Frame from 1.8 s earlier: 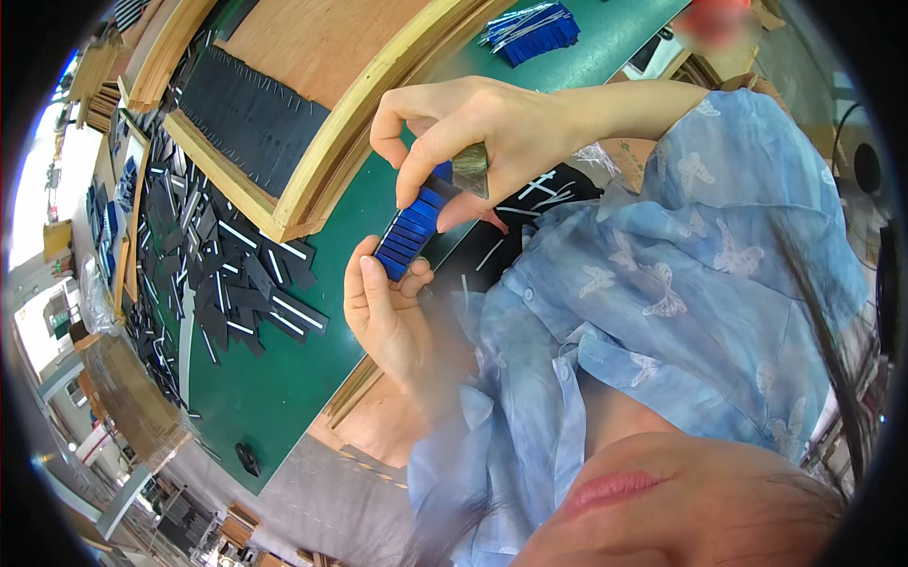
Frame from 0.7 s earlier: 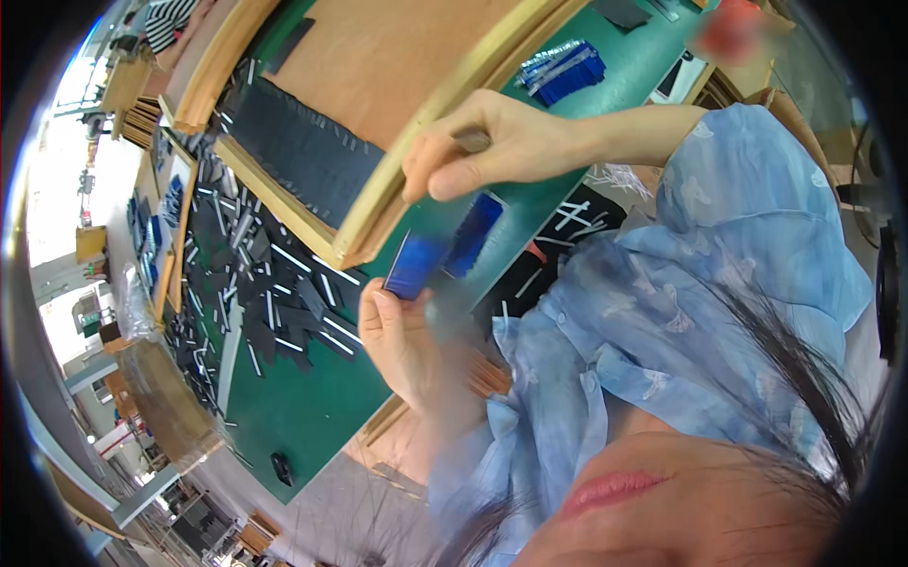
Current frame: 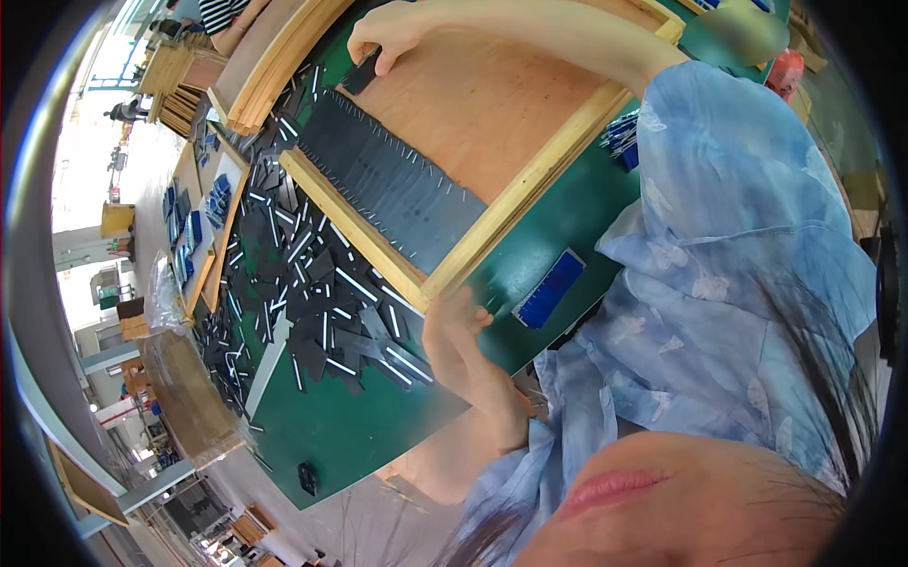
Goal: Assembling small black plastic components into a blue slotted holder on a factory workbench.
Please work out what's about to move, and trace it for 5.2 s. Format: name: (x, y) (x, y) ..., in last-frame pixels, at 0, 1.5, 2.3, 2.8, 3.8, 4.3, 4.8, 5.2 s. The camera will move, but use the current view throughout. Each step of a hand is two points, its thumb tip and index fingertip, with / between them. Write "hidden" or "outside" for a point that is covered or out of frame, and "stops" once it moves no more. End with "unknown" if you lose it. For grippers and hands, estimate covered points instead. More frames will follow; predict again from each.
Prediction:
small metal blade tool: hidden (475, 287) (526, 360) outside (528, 212) (566, 238) (588, 254) (591, 253)
black rectangular card: (363, 71) (418, 376) (509, 388) (530, 342) (543, 394) (475, 376) (479, 355) (485, 347)
left hand: (452, 319)/(448, 294) (411, 360)/(391, 352) (464, 337)/(451, 322) (470, 369)/(469, 349) (484, 345)/(479, 317) (435, 380)/(430, 358) (434, 389)/(430, 360) (438, 386)/(441, 354)
right hand: (382, 74)/(365, 61) (473, 340)/(445, 313) (510, 323)/(449, 335) outside (534, 338)/(530, 329) (647, 342)/(615, 354) (581, 276)/(562, 264) (585, 269)/(561, 256)

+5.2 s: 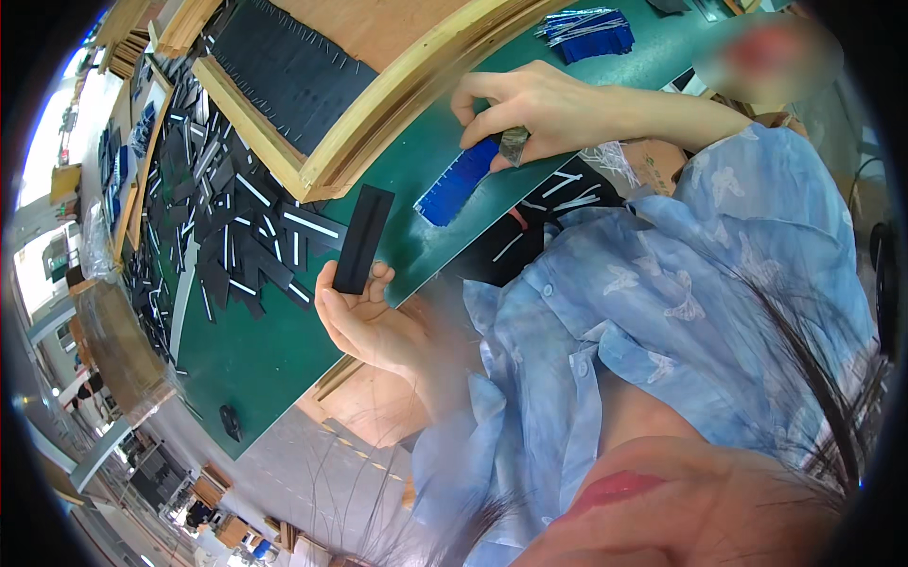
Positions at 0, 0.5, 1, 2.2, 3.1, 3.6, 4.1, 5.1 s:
stack of shiny blue slotted strips: (458, 181) (451, 208) (454, 191) stops
small metal blade tool: (514, 145) (539, 171) (550, 150) (533, 144) (536, 143) (514, 84) (461, 86) hidden
black rectangular card: (363, 238) (420, 198) (432, 181) (443, 188) (442, 191) (452, 188) (392, 158) hidden
left hand: (321, 297)/(331, 261) (336, 262)/(380, 210) (345, 261)/(401, 201) (392, 211)/(410, 188) (387, 213)/(407, 191) (390, 217)/(402, 194) (377, 165)/(398, 130) (343, 295)/(335, 286)
right hand: (506, 164)/(476, 145) (506, 172)/(481, 167) (516, 168)/(478, 147) (510, 180)/(482, 156) (511, 187)/(477, 154) (482, 144)/(495, 110) (435, 179)/(380, 137) outside

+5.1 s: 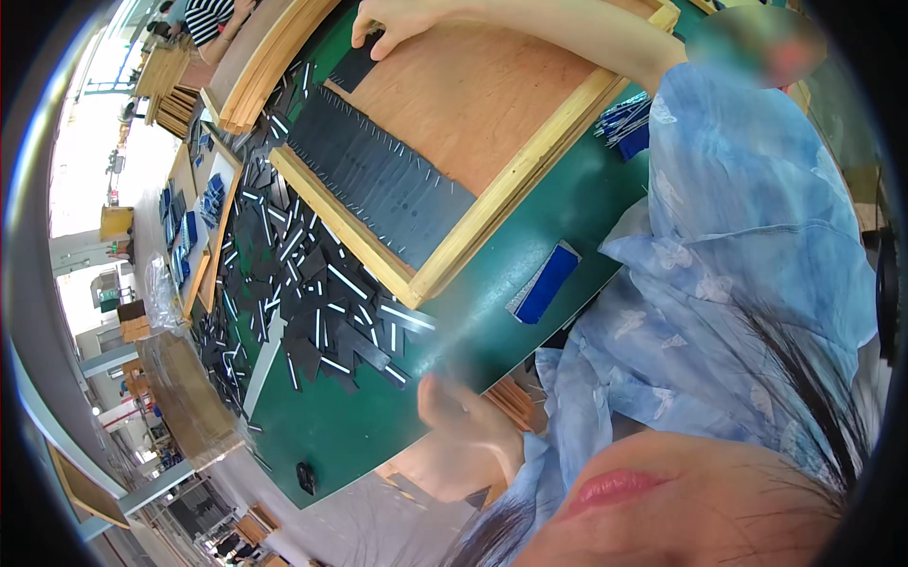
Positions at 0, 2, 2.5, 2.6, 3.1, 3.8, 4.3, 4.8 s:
stack of shiny blue slotted strips: (545, 282) (538, 279) (545, 308) (538, 298) (540, 297) (539, 296) (537, 294) (549, 283)
small metal blade tool: hidden (584, 242) (614, 277) (610, 266) (615, 262) (606, 258) (606, 260) (569, 229)
black rectangular card: (357, 62) (478, 333) (516, 311) (523, 304) (532, 305) (537, 312) (537, 306) (546, 315)
left hand: (446, 380)/(436, 371) (438, 377)/(442, 345) (442, 365)/(468, 319) (452, 361)/(487, 314) (461, 360)/(499, 310) (493, 334)/(501, 310) (488, 329)/(498, 305) (500, 333)/(504, 310)
right hand: (379, 58)/(366, 43) (582, 260)/(559, 242) (587, 278)/(569, 279) (586, 279)/(567, 274) (592, 277)/(574, 267) (584, 288)/(565, 275) (586, 296)/(567, 279) (559, 293)/(535, 245)

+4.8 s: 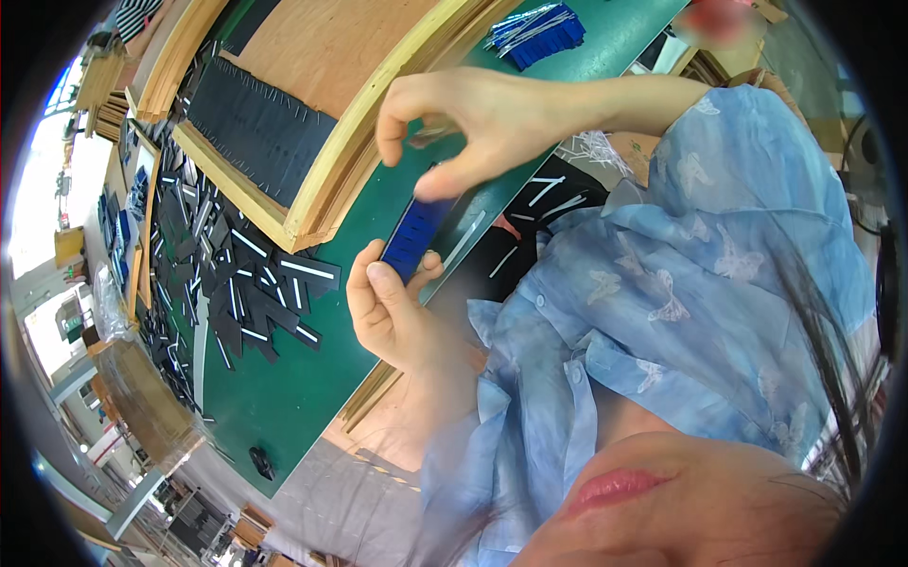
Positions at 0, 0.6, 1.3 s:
small metal blade tool: (433, 132) (444, 90) hidden
black rectangular card: (413, 232) (377, 226) hidden
left hand: (370, 263)/(380, 239) (334, 264)/(348, 242) (296, 292)/(294, 265)
right hand: (427, 205)/(398, 157) (414, 187)/(384, 176) (277, 20)/(269, 9)

